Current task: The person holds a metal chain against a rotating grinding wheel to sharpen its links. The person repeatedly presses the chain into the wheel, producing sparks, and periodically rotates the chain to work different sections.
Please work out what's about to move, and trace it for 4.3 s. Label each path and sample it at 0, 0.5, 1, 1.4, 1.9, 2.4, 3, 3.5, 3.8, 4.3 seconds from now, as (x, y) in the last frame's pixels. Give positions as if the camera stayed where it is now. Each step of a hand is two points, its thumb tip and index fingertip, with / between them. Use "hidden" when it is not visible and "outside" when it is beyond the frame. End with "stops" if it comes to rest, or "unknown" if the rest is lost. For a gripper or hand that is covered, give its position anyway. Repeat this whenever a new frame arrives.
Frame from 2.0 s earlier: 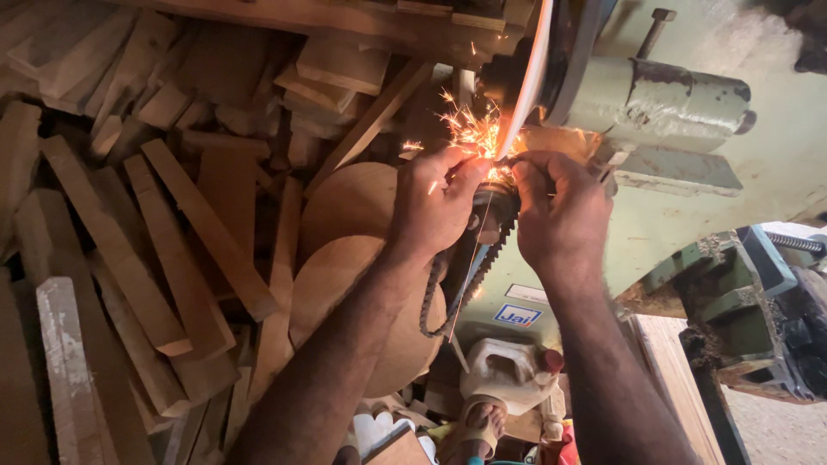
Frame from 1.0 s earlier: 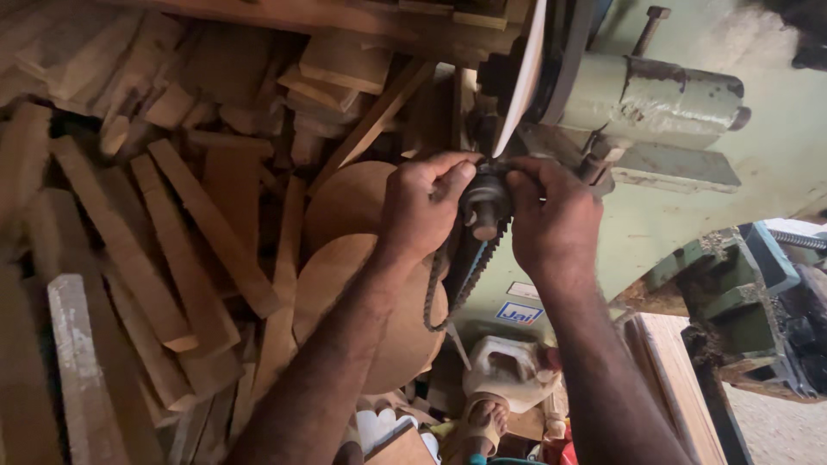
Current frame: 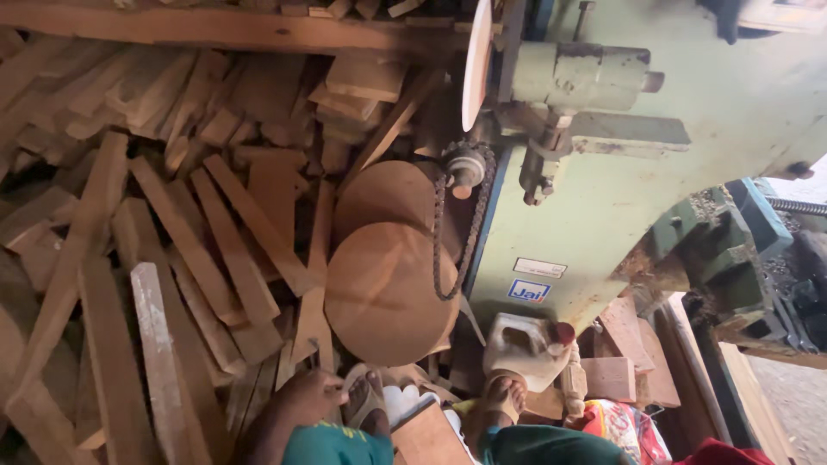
metal cutting chain loop: (461, 222) (461, 222) (461, 222) (461, 222) (461, 222) (461, 222) (483, 219) (478, 219) (474, 222) (477, 229)
left hand: (348, 396)/(343, 384) (349, 389)/(343, 376) (363, 397)/(348, 385) (358, 421)/(322, 371) (386, 425)/(360, 411) (449, 159)/(444, 141) (478, 158)/(476, 148) (486, 151)/(488, 147) stops
right hand: (592, 419)/(596, 412) (595, 438)/(572, 463) (589, 460)/(588, 453) (577, 463)/(576, 450) (583, 455)/(593, 442) (562, 240)/(574, 222) (515, 149)/(516, 133) (519, 154)/(518, 144) stops

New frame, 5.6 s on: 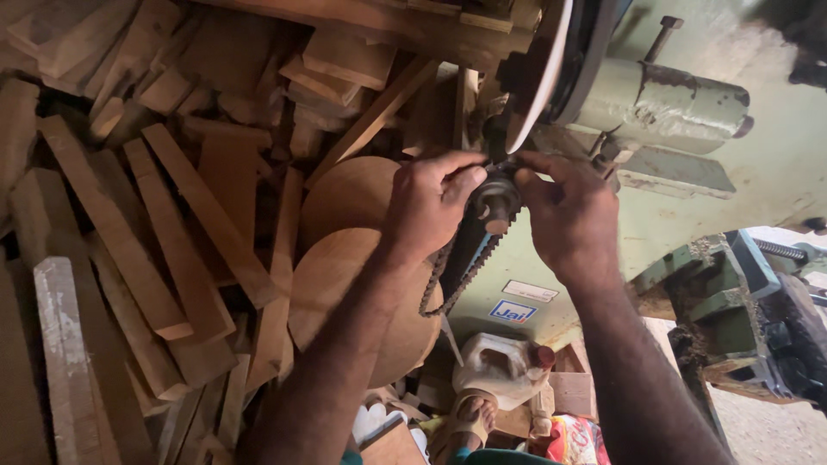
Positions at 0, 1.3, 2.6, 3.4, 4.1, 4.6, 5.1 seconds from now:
left hand: (481, 169)/(481, 155) (488, 157)/(481, 157) (484, 153)/(483, 146) (484, 149)/(483, 147) (483, 163)/(485, 154) (491, 151)/(490, 146) (486, 151)/(484, 147)
right hand: (522, 176)/(526, 158) (526, 159)/(526, 156) (520, 160)/(524, 155) (522, 153)/(525, 153) (521, 167)/(524, 154) (528, 158)/(530, 151) (528, 157)/(528, 152)

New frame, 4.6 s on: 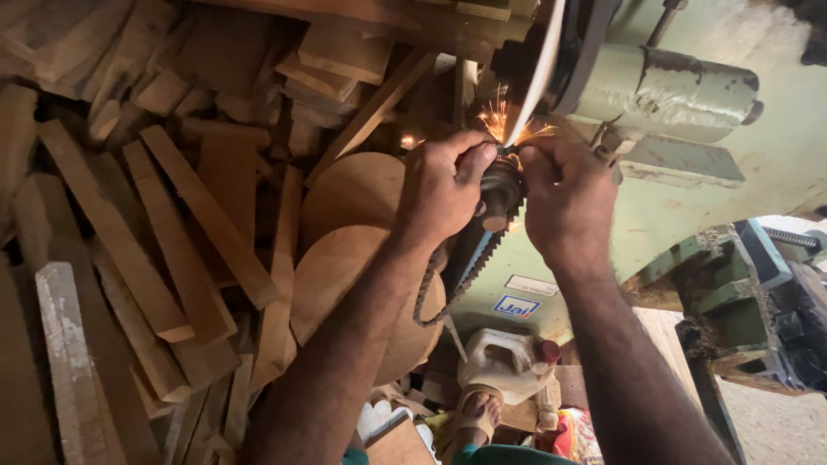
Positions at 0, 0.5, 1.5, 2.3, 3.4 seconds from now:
left hand: (491, 146)/(490, 141) (486, 145)/(485, 142) (480, 163)/(479, 151) (491, 147)/(494, 142) (488, 165)/(490, 152)
right hand: (529, 152)/(531, 145) (529, 152)/(530, 147) (528, 164)/(539, 144) (529, 151)/(533, 150) (531, 172)/(543, 146)

